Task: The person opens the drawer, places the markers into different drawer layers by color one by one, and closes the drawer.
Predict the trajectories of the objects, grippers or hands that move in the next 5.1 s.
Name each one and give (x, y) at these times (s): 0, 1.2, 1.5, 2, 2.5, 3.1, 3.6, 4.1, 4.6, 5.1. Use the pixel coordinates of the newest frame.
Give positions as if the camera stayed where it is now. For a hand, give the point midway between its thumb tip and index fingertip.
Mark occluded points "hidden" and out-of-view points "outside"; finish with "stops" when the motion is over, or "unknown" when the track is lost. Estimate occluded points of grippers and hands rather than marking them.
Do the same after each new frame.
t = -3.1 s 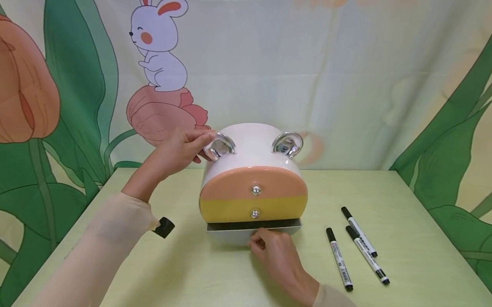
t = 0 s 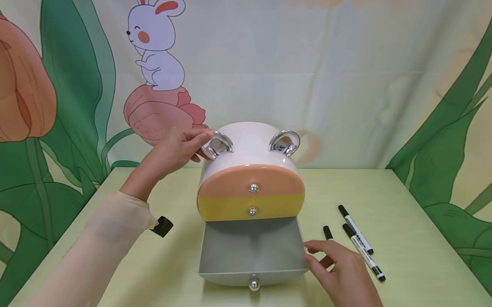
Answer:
white marker with black cap: (336, 257) (336, 257) (336, 257) (335, 257) (338, 259) (341, 251) (337, 246) (326, 251) (316, 255) (305, 255)
right hand: (291, 241) (321, 235) (320, 238) (318, 241) (320, 244) (325, 237) (319, 233) (308, 237) (298, 241) (289, 240)

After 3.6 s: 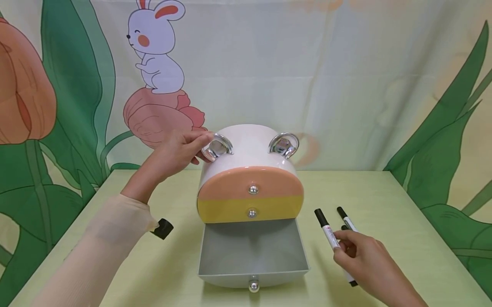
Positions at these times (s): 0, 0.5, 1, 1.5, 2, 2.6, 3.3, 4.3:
white marker with black cap: (336, 246) (325, 251) (315, 256) (305, 255) (290, 249) (267, 243) (259, 245) (252, 249)
right hand: (318, 234) (307, 238) (298, 242) (289, 241) (275, 235) (256, 231) (251, 233) (250, 237)

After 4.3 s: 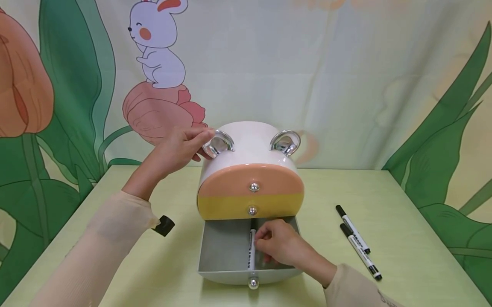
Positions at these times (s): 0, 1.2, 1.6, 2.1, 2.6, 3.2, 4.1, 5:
right hand: (249, 234) (315, 218) (336, 220) (351, 228) (353, 241) (350, 247) (343, 252) (337, 254)

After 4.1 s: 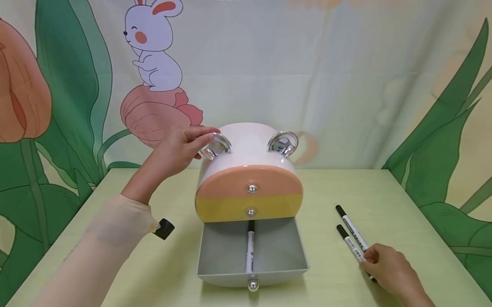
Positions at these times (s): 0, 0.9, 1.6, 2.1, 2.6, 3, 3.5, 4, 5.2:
white marker with black cap: (356, 252) (351, 254) (343, 256) (338, 258) (332, 258) (326, 260) (312, 263) (294, 257) (272, 239)
right hand: (343, 250) (337, 252) (328, 253) (324, 256) (320, 256) (315, 258) (301, 259) (284, 249) (263, 231)

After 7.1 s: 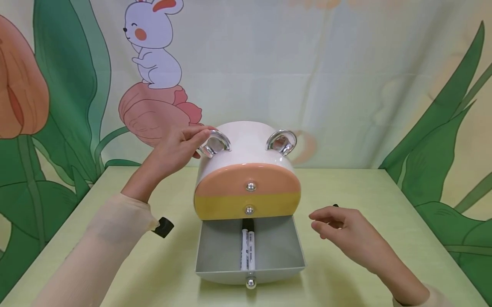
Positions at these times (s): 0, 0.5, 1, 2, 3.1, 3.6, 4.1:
white marker with black cap: (336, 206) (336, 206) (336, 206) (336, 206) (336, 206) (349, 228) (347, 230)
right hand: (297, 214) (320, 210) (337, 213) (342, 218) (333, 218) (333, 221) (332, 223)

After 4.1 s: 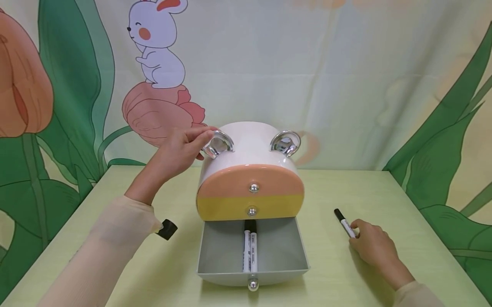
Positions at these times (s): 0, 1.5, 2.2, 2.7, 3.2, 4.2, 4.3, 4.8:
white marker with black cap: (351, 233) (326, 249) (310, 259) (298, 251) (286, 243) (276, 239) (272, 248) (257, 248)
right hand: (334, 224) (308, 238) (294, 242) (282, 236) (272, 232) (266, 226) stops

